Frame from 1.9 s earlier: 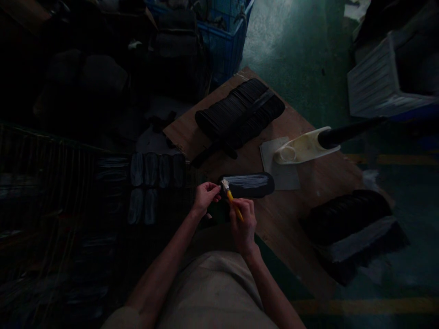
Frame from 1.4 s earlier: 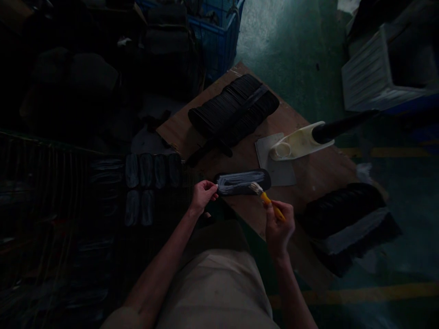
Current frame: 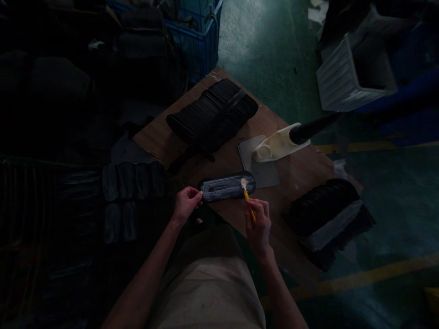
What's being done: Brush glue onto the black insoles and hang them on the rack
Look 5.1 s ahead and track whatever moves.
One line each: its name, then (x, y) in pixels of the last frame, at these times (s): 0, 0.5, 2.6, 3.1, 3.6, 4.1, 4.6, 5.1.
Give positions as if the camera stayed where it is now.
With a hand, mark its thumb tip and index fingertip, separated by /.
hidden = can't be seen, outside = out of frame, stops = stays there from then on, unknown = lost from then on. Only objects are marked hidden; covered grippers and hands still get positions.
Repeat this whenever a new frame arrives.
yellow-handled glue brush: (248, 198) (223, 199) hidden (211, 207) (214, 210) (227, 205) (228, 205) (260, 201)
black insole: (228, 186) (229, 187) (139, 221) (147, 218) stops
left hand: (205, 192)/(200, 195) (206, 191)/(201, 194) (134, 245)/(134, 250) (147, 236)/(147, 242) (157, 232)/(153, 238) (205, 193)/(201, 195) (207, 193)/(204, 194) (208, 193)/(204, 193)
right hand: (251, 208)/(249, 201) (227, 212)/(222, 205) unknown

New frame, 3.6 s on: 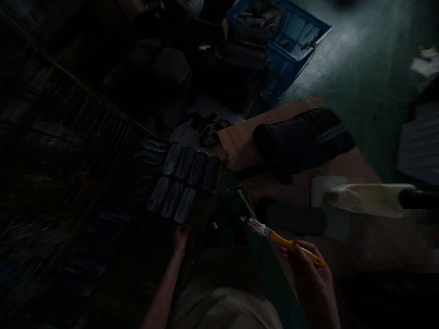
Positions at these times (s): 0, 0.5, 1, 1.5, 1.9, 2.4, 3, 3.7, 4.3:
yellow-handled glue brush: (283, 241) (306, 246) (306, 246) (344, 260) (302, 248) (335, 245) (294, 234) (319, 238) (345, 249)
left hand: (194, 223)/(189, 227) (270, 214)/(262, 214) (271, 215)/(266, 214) stops
right hand: (298, 248)/(297, 244) (316, 258)/(314, 252) (317, 258)/(314, 253) (351, 269)/(350, 266) (302, 262)/(299, 254) (330, 254)/(328, 246) (295, 246)/(294, 239) (321, 248)/(319, 244) (344, 262)/(344, 255)

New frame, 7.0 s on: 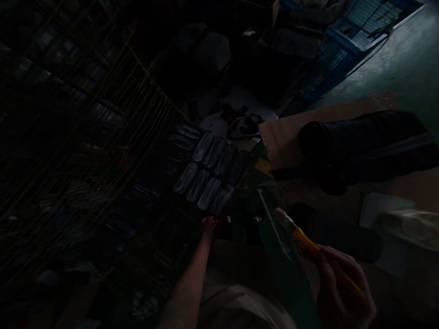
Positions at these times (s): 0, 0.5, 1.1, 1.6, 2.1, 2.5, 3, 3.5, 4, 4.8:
yellow-handled glue brush: (310, 246) (319, 251) (379, 275) (349, 265) (350, 264) (415, 296) (412, 280) (340, 244) (373, 267) (407, 284)
left hand: (214, 216)/(210, 218) (214, 217)/(210, 217) (236, 223)/(232, 222) (307, 224)/(305, 218) (308, 226)/(305, 218) (308, 225)/(302, 218) (310, 226)/(303, 219) (312, 226)/(306, 220) (312, 225)/(305, 220) (316, 226)/(305, 221)
right hand: (320, 260)/(323, 253) (327, 260)/(328, 254) (392, 293)/(393, 287) (360, 278)/(355, 272) (363, 282)/(359, 276) (408, 305)/(409, 298) (401, 291)/(402, 283) (337, 258)/(334, 249) (370, 278)/(371, 273) (400, 295)/(400, 289)

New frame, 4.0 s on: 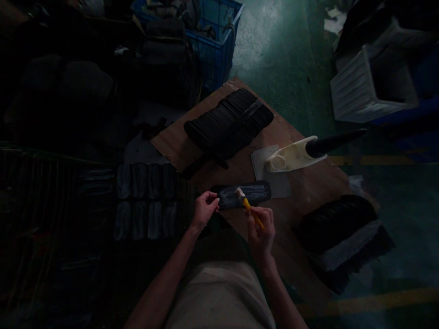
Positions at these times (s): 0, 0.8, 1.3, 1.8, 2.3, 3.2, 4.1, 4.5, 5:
yellow-handled glue brush: (248, 207) (269, 204) (266, 194) (271, 193) (257, 210) hidden hidden hidden hidden
black insole: (245, 195) (245, 194) (245, 193) (246, 193) (247, 193) (226, 210) (102, 272) (111, 265) (103, 267)
left hand: (220, 199)/(218, 197) (222, 198)/(218, 198) (222, 198)/(218, 199) (223, 198)/(219, 199) (223, 198)/(218, 199) (206, 222)/(205, 218) (98, 299)/(94, 307) (108, 287)/(102, 294) (109, 283)/(101, 296)
right hand: (249, 215)/(248, 211) (268, 213)/(266, 210) (268, 210)/(261, 205) (272, 208)/(266, 202) (260, 226)/(252, 219) unknown

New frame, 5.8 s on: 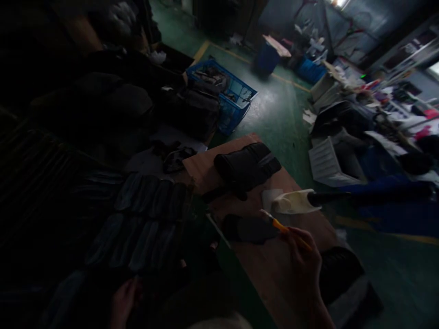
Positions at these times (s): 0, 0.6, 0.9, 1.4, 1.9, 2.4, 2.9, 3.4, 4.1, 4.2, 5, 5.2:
yellow-handled glue brush: (281, 228) (295, 211) (295, 213) (302, 218) (303, 228) (304, 233) (281, 220) (272, 221) (272, 218) (272, 220) (273, 250) (265, 250)
black insole: (251, 229) (251, 229) (251, 229) (251, 229) (251, 229) (251, 229) (252, 229) (249, 230) (254, 231) (254, 232) (260, 231) (260, 231)
left hand: (141, 276)/(139, 282) (238, 232)/(229, 233) (235, 230)/(229, 233) (234, 229)/(231, 233) (235, 230)/(231, 233) (235, 228)/(229, 229) (233, 243)/(232, 214) (235, 241)/(232, 212) (237, 246)/(244, 217) (240, 247)/(247, 218) (229, 229)/(221, 231) (229, 228)/(222, 231)
right hand: (287, 235)/(289, 230) (295, 211)/(292, 211) (294, 218)/(290, 216) (307, 220)/(307, 220) (312, 231)/(310, 235) (312, 240)/(312, 240) (291, 224)/(289, 223) (283, 225)/(280, 224) (282, 223)/(280, 223) (282, 225)/(280, 224) (284, 255)/(283, 252) (272, 257)/(272, 252)

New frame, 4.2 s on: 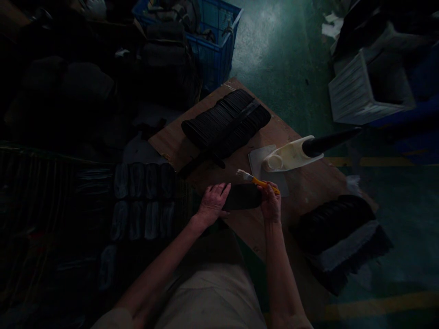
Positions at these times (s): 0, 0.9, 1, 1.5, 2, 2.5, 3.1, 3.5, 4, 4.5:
yellow-handled glue brush: (259, 182) (252, 214) (239, 216) (245, 216) (269, 216) (249, 213) (221, 206) (224, 214) (228, 212) (267, 208)
left hand: (228, 212)/(231, 184) (210, 199)/(205, 202) stops
right hand: (268, 185)/(268, 184) (262, 217)/(263, 214) (246, 221)/(246, 216) (247, 221)/(248, 216) (272, 221)/(274, 217) (250, 221)/(246, 216) (222, 218)/(214, 210) (231, 221)/(228, 217) (235, 222)/(231, 216) (268, 218)/(266, 213)

